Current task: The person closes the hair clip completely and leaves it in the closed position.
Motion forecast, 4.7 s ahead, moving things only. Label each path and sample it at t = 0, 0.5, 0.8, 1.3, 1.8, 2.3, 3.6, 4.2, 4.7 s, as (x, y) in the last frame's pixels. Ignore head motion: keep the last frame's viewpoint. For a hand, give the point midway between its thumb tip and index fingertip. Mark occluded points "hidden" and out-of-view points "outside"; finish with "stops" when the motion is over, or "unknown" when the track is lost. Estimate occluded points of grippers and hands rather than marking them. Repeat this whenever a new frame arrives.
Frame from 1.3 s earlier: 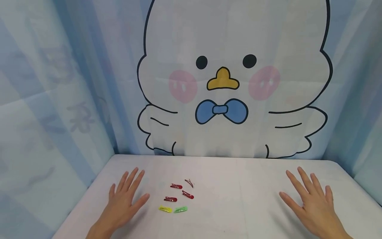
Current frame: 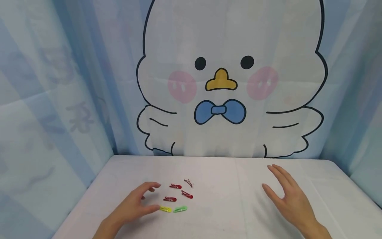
yellow hair clip: (165, 209) (165, 209) (165, 209) (165, 209) (165, 209) (171, 205) (203, 189) (210, 188) (213, 189)
left hand: (164, 194) (166, 204) (167, 207) (167, 209) (167, 209) (173, 205) (203, 188) (210, 188) (213, 189)
right hand: (265, 174) (261, 172) (257, 172) (247, 173) (238, 175) (234, 176) (225, 178) (224, 181) (221, 186)

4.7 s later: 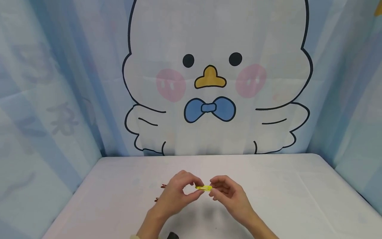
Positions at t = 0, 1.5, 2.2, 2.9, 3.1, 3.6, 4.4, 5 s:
yellow hair clip: (204, 188) (208, 187) (207, 189) (209, 189) (210, 188) (210, 187) (221, 182) (229, 177)
left hand: (204, 188) (205, 186) (204, 187) (204, 186) (205, 185) (191, 180) (168, 179) (162, 190)
right hand: (212, 184) (214, 185) (213, 187) (211, 188) (211, 188) (213, 188) (224, 182) (231, 177)

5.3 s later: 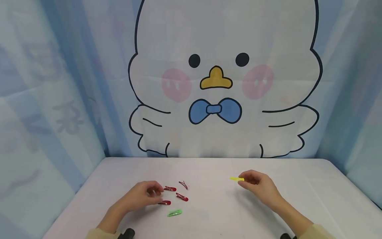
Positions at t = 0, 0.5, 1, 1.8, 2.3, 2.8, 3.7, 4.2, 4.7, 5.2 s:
yellow hair clip: (238, 179) (239, 182) (242, 184) (244, 187) stops
red hair clip: (165, 202) (165, 202) (165, 202) (166, 202) (166, 200) (170, 193) (189, 187) (196, 186) (198, 185) (202, 186)
left hand: (164, 196) (164, 200) (165, 201) (166, 202) (165, 201) (169, 193) (187, 187) (195, 186) (197, 186) (200, 186)
right hand: (239, 179) (242, 183) (246, 184) (247, 186) (247, 184) (247, 176) (236, 173) (226, 173) (220, 177) (214, 181)

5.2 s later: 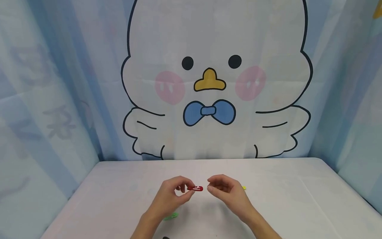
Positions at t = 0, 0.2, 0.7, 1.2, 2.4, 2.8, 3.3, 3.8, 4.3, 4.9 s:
red hair clip: (196, 189) (197, 189) (199, 191) (201, 191) (201, 191) (202, 192) (203, 191) (204, 191) (209, 187) (215, 186)
left hand: (196, 188) (197, 189) (200, 190) (202, 192) (200, 189) (200, 191) (199, 189) (199, 188) (197, 187) (182, 184)
right hand: (209, 183) (208, 184) (204, 190) (206, 190) (206, 190) (206, 191) (204, 190) (205, 191) (211, 188) (217, 187)

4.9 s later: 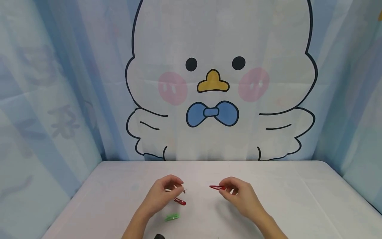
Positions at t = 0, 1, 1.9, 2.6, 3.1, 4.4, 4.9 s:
red hair clip: (218, 187) (233, 190) (240, 194) (241, 195) (242, 195) stops
green hair clip: (173, 218) (173, 218) (173, 218) (173, 217) (173, 216) (175, 210) (181, 205)
left hand: (185, 185) (173, 196) (174, 212) (173, 215) (173, 216) (174, 211) (181, 206)
right hand: (220, 189) (234, 189) (243, 194) (245, 194) (246, 194) (240, 186) (237, 184)

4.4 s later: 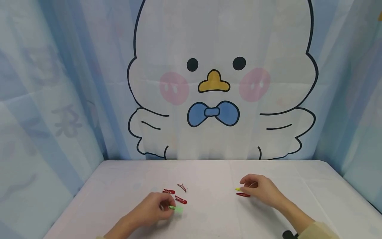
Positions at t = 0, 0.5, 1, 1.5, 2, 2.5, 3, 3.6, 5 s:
green hair clip: (176, 208) (182, 204) (188, 194) (191, 189) (196, 188) (200, 189) (202, 190) (203, 192) (205, 190)
left hand: (176, 210) (182, 204) (187, 194) (191, 189) (195, 187) (199, 187) (201, 189) (203, 191) (204, 190)
right hand: (241, 185) (237, 183) (232, 182) (229, 178) (220, 181) (213, 184) (212, 185) (210, 185) (210, 189)

